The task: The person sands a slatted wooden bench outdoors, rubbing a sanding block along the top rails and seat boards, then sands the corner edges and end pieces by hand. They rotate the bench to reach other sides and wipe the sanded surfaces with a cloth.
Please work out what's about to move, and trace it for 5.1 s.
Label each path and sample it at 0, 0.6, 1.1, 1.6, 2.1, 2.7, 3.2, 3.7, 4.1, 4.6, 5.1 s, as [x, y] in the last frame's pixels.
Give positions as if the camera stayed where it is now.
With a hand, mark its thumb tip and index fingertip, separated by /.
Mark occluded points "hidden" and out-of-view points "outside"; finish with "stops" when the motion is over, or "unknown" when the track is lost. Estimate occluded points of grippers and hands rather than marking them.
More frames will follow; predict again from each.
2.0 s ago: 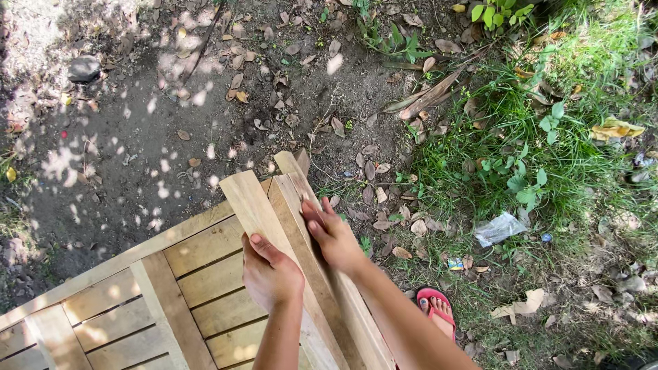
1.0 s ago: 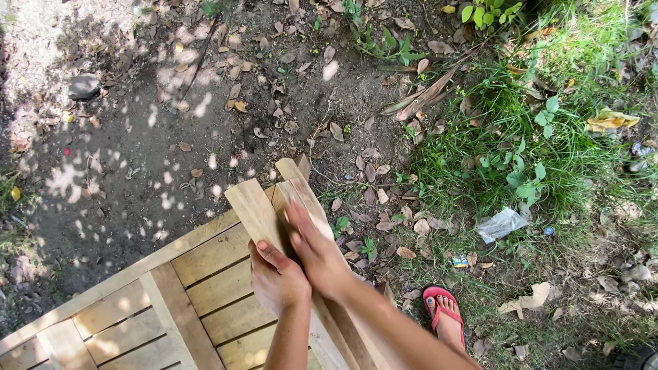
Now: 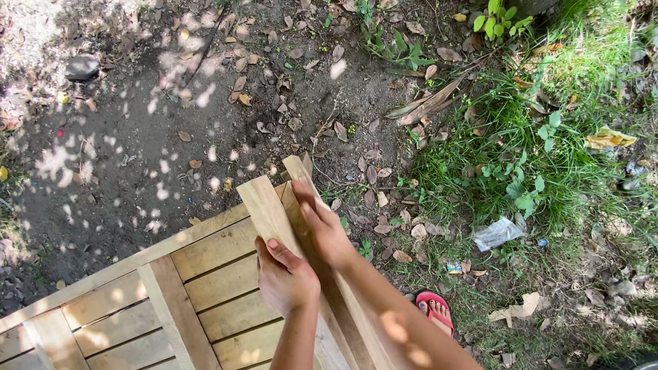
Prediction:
folded sandpaper sheet: [306, 192] [303, 180] [329, 228] [336, 257] [344, 262] [358, 293] [369, 315] [374, 323] [364, 304] [373, 330] outside
left hand: [270, 237]/[259, 234] [270, 237]/[264, 234] [264, 223]/[267, 224] [313, 308]/[286, 294] [314, 306]/[291, 296] [316, 310]/[291, 299] [312, 311]/[289, 300] [309, 311]/[288, 300] [309, 310]/[287, 297] [311, 307]/[288, 296] [313, 303]/[289, 292]
right hand: [303, 208]/[294, 188] [298, 187]/[286, 173] [316, 236]/[310, 210] [332, 274]/[321, 248] [340, 268]/[329, 249] [354, 299]/[343, 278] [362, 317]/[350, 297] [367, 331]/[356, 308] [355, 316]/[346, 297] [367, 345]/[360, 318] outside/[379, 347]

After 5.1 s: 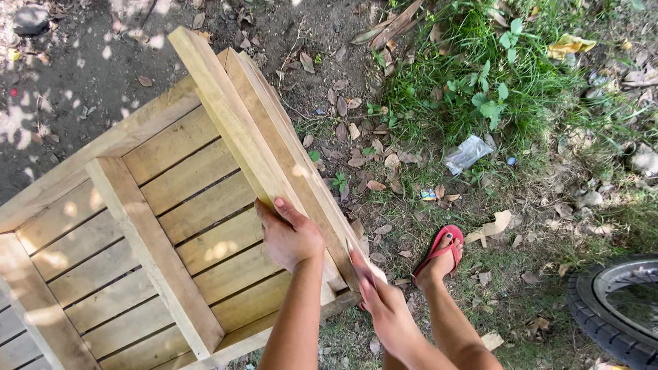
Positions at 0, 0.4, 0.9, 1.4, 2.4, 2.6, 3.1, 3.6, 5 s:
folded sandpaper sheet: [367, 269] [372, 283] [370, 282] [374, 295] [370, 293] [368, 285] [364, 280] [365, 287] [332, 224]
left hand: [276, 196]/[254, 198] [277, 197]/[254, 199] [275, 200]/[251, 201] [272, 200]/[248, 203] [272, 206]/[248, 205] [272, 204]/[247, 204] [272, 204]/[248, 205] [270, 204]/[245, 204] [260, 203]/[241, 204]
right hand: [357, 272]/[351, 250] [365, 280]/[358, 263] [371, 293]/[366, 282] [372, 298]/[367, 303] [369, 291]/[365, 286] [369, 292]/[364, 281] [366, 295]/[362, 284] [363, 292]/[357, 273] [332, 229]/[326, 222]

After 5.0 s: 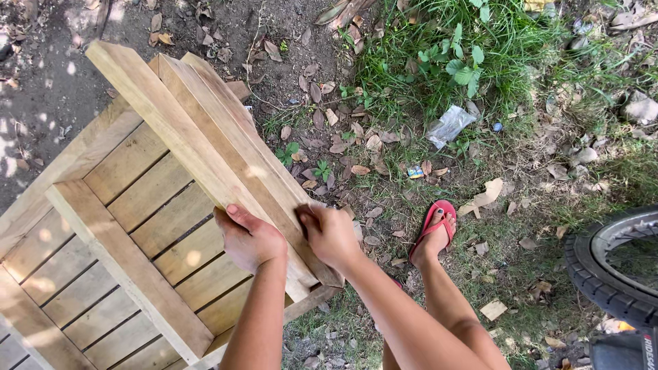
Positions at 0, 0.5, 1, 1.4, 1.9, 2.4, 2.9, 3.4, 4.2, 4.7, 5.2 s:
folded sandpaper sheet: [307, 214] [291, 192] [300, 201] [336, 259] [342, 260] [310, 219] [270, 160] [236, 112] [324, 230] [225, 100] [274, 155]
left hand: [228, 203]/[213, 205] [233, 202]/[216, 206] [239, 203]/[220, 205] [241, 203]/[222, 206] [245, 203]/[225, 207] [244, 210]/[228, 212] [250, 215]/[232, 217] [249, 213]/[231, 217] [250, 217]/[234, 219] [252, 210]/[231, 212] [197, 130]/[151, 138]
right hand: [307, 219]/[302, 213] [292, 197]/[285, 188] [299, 205]/[293, 195] [330, 260]/[321, 243] [332, 257]/[322, 240] [296, 217]/[289, 200] [264, 171]/[259, 156] [229, 116]/[225, 116] [315, 232]/[304, 215] [211, 105]/[208, 92] [271, 146]/[267, 137]

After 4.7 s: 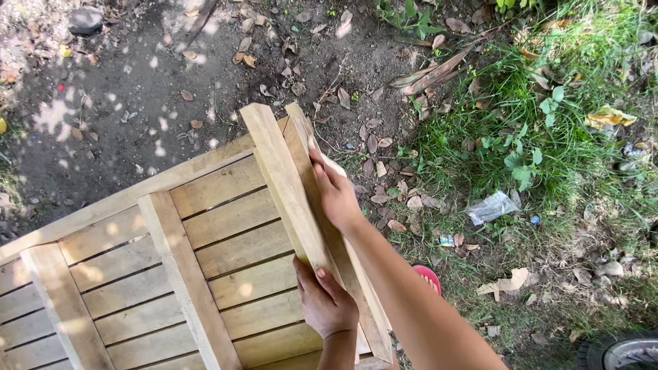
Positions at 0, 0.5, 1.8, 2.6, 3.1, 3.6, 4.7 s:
folded sandpaper sheet: [325, 162] [351, 218] [275, 83] [333, 232] [311, 153] [371, 292] [352, 249]
left hand: [320, 265]/[292, 256] [297, 187]/[250, 179] [247, 213]/[246, 194] [298, 219]/[311, 206] [326, 249]/[314, 227] [310, 258]/[309, 235] [319, 253]/[314, 233]
right hand: [315, 166]/[309, 149] [354, 213]/[346, 198] [243, 103]/[248, 68] [325, 258]/[333, 218] [284, 163]/[290, 108] [343, 267]/[364, 227] [329, 221]/[340, 178]

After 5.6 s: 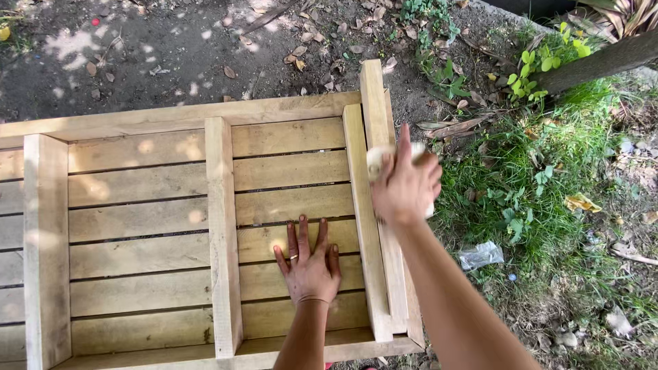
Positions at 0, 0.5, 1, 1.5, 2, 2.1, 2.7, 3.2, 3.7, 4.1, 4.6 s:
folded sandpaper sheet: [397, 175] [395, 213] [399, 266] [397, 287] [393, 245] [400, 295] [397, 276] [379, 95] [384, 121] [386, 203] [383, 188]
left hand: [336, 242]/[326, 211] [336, 243]/[326, 212] [337, 243]/[326, 212] [337, 245]/[326, 216] [333, 248]/[323, 219] [334, 248]/[323, 220] [333, 246]/[323, 217] [332, 247]/[321, 217] [330, 108]/[319, 105] [326, 115]/[315, 119] [324, 117]/[316, 113]
right hand: [386, 159]/[407, 127] [389, 195]/[406, 164] [393, 233]/[413, 197] [393, 252]/[417, 216] [386, 219]/[412, 182] [394, 263]/[418, 226] [393, 246]/[415, 209] [374, 77]/[399, 45] [372, 101]/[395, 74] [384, 168]/[403, 136] [379, 155]/[399, 121]

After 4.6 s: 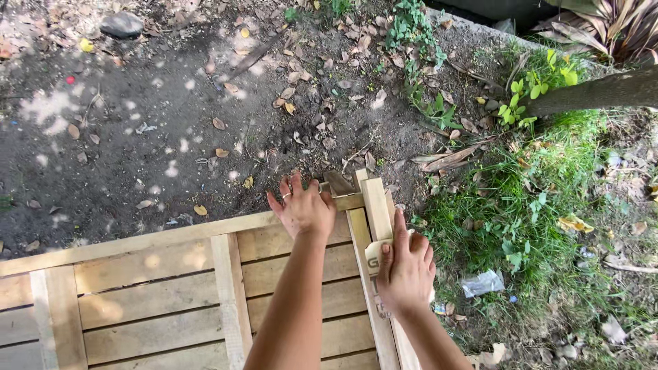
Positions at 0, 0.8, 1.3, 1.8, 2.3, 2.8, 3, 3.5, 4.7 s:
folded sandpaper sheet: [391, 269] [378, 223] [377, 225] [382, 233] [372, 175] [391, 254] [372, 165] [399, 305] [337, 238]
left hand: [325, 191]/[315, 183] [322, 189]/[314, 183] [323, 189]/[314, 180] [323, 189]/[315, 179] [326, 181]/[315, 159] [322, 257]/[307, 230] [349, 288]/[335, 256] [400, 322]/[380, 293] [349, 252]/[345, 225]
right hand: [384, 235]/[401, 198] [375, 199]/[394, 164] [376, 203]/[393, 169] [378, 209]/[397, 175] [368, 155]/[389, 120] [385, 232]/[404, 199] [366, 140]/[389, 109] [406, 295]/[429, 262] [358, 205]/[365, 169]

